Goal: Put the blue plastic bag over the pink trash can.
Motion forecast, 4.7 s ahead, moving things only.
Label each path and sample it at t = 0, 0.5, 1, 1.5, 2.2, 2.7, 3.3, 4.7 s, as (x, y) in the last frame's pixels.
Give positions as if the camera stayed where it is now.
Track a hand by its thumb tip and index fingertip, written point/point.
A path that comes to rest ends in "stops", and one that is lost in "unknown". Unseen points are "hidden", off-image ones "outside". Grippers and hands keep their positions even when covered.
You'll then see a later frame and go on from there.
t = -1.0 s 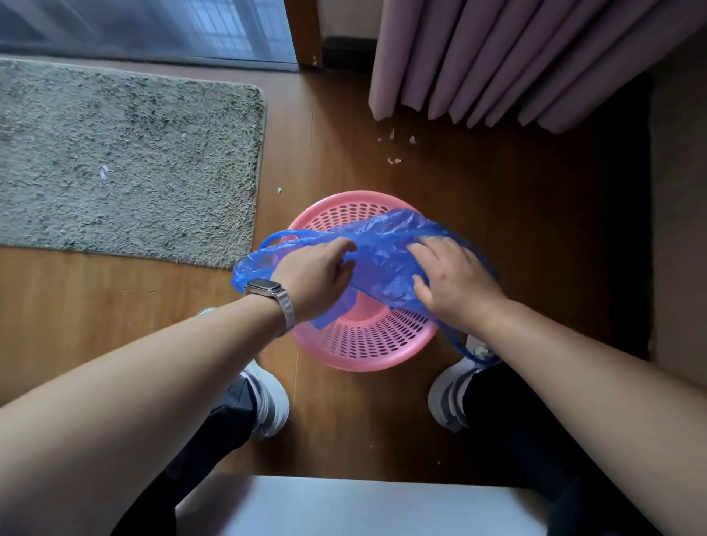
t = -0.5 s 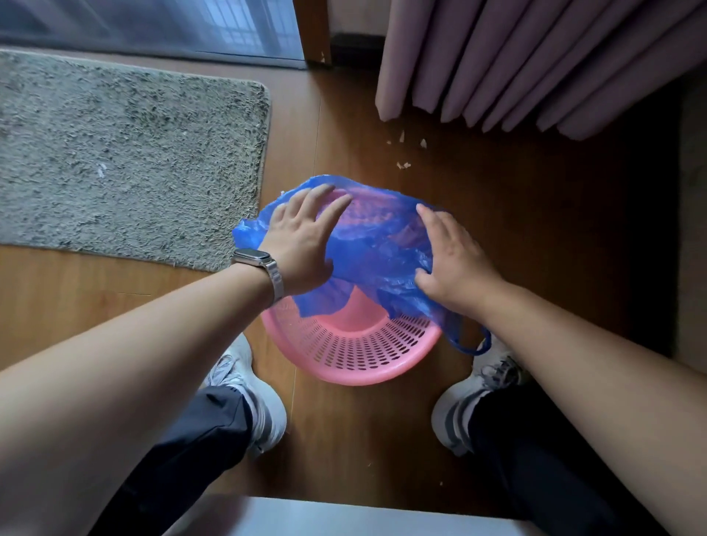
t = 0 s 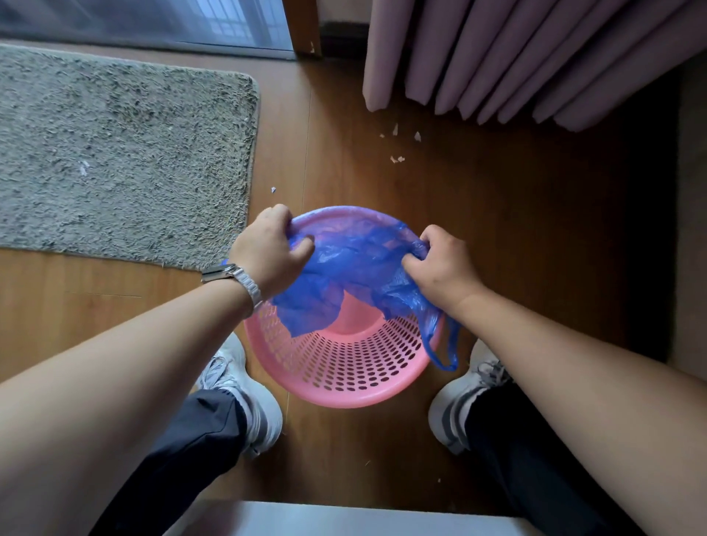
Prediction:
blue plastic bag: (353, 265) (358, 261) (350, 283) (338, 317) (348, 191) (355, 139) (352, 146) (364, 151)
pink perforated trash can: (347, 306) (358, 300) (348, 306) (348, 306) (352, 186) (358, 136) (351, 136) (369, 146)
left hand: (309, 235)/(290, 233) (303, 279)/(293, 221) (273, 330)/(276, 329) (274, 417)/(280, 368) (277, 249)/(254, 254) (297, 216)/(294, 221) (300, 228)/(291, 230) (287, 179)/(299, 185)
right hand: (408, 255)/(421, 257) (421, 251)/(433, 246) (422, 335)/(427, 315) (421, 402)/(430, 398) (398, 277)/(405, 273) (413, 217)/(419, 218) (413, 233)/(420, 230) (431, 196)/(431, 207)

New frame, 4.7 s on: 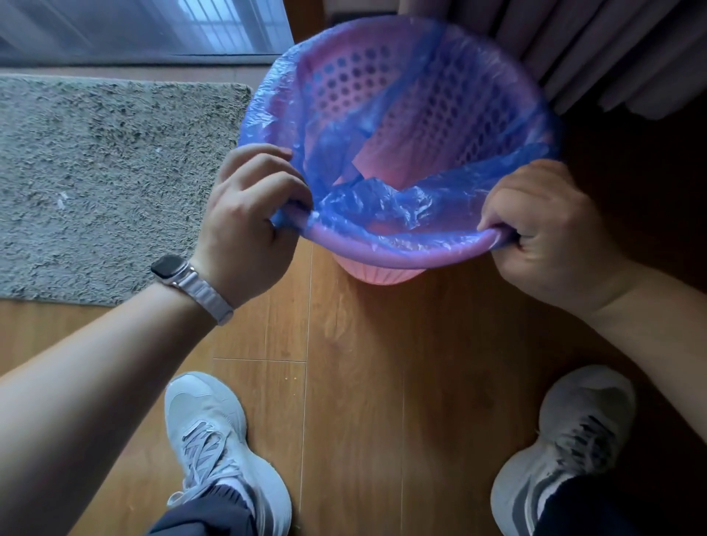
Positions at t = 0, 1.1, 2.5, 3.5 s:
blue plastic bag: (395, 149) (410, 197) (407, 250) (439, 201)
pink perforated trash can: (395, 149) (400, 203) (399, 259) (428, 200)
left hand: (286, 196)/(303, 204) (314, 183)/(296, 160) (443, 111)/(407, 95) (331, 173)/(324, 162)
right hand: (496, 209)/(498, 224) (514, 194)/(536, 170) (462, 116)/(501, 117) (548, 230)/(583, 228)

